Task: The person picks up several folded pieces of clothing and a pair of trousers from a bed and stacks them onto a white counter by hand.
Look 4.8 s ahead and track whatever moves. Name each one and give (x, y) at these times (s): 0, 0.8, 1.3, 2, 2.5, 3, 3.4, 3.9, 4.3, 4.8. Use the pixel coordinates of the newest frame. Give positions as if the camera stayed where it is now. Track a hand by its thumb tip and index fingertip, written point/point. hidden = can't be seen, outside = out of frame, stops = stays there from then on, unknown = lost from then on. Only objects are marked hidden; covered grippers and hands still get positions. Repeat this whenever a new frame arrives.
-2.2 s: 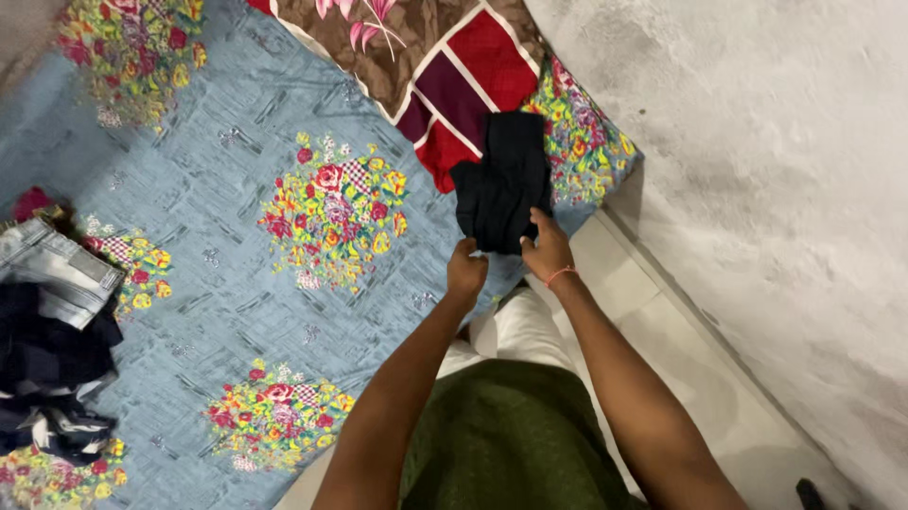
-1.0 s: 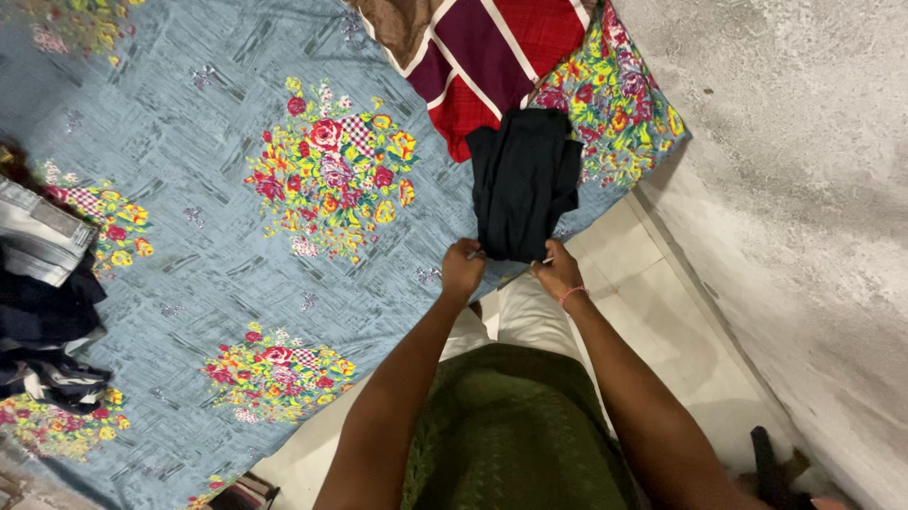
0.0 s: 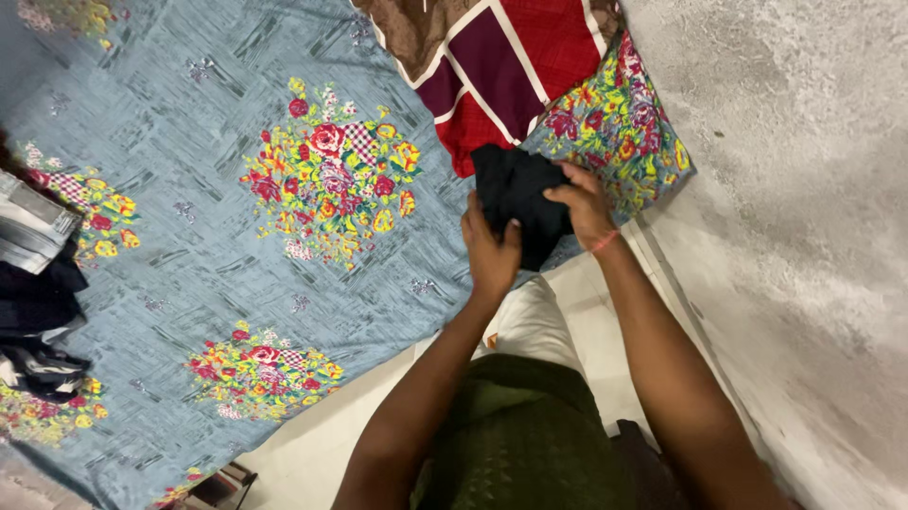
black trousers: (522, 201) (529, 224) (535, 212) (528, 196) (528, 201) (476, 272) (335, 377) outside outside outside
left hand: (518, 226)/(475, 192) (523, 269)/(513, 230) (522, 281)/(534, 210) (515, 185)/(490, 154) (523, 193)/(469, 172) (455, 259)/(455, 248) (300, 382)/(306, 362) outside outside outside
right hand: (551, 192)/(545, 166) (531, 295)/(546, 239) (546, 224)/(542, 218) (543, 186)/(565, 164) (538, 185)/(574, 166) (482, 253)/(475, 248) (345, 379)/(327, 345) outside outside outside

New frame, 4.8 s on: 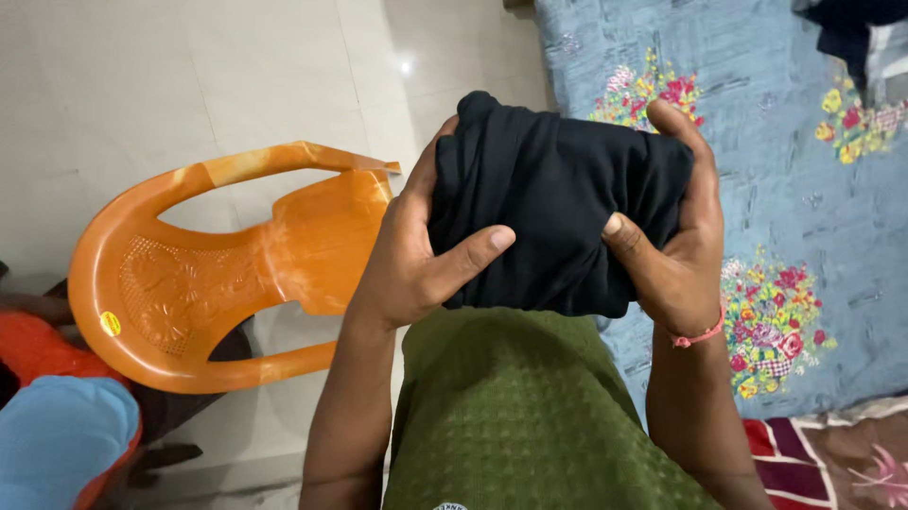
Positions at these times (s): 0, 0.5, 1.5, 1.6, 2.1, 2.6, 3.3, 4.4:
black trousers: (558, 207) outside outside outside outside outside outside outside
left hand: (505, 233)/(463, 119) outside outside outside outside outside outside outside
right hand: (601, 213)/(666, 120) outside outside outside outside outside outside outside

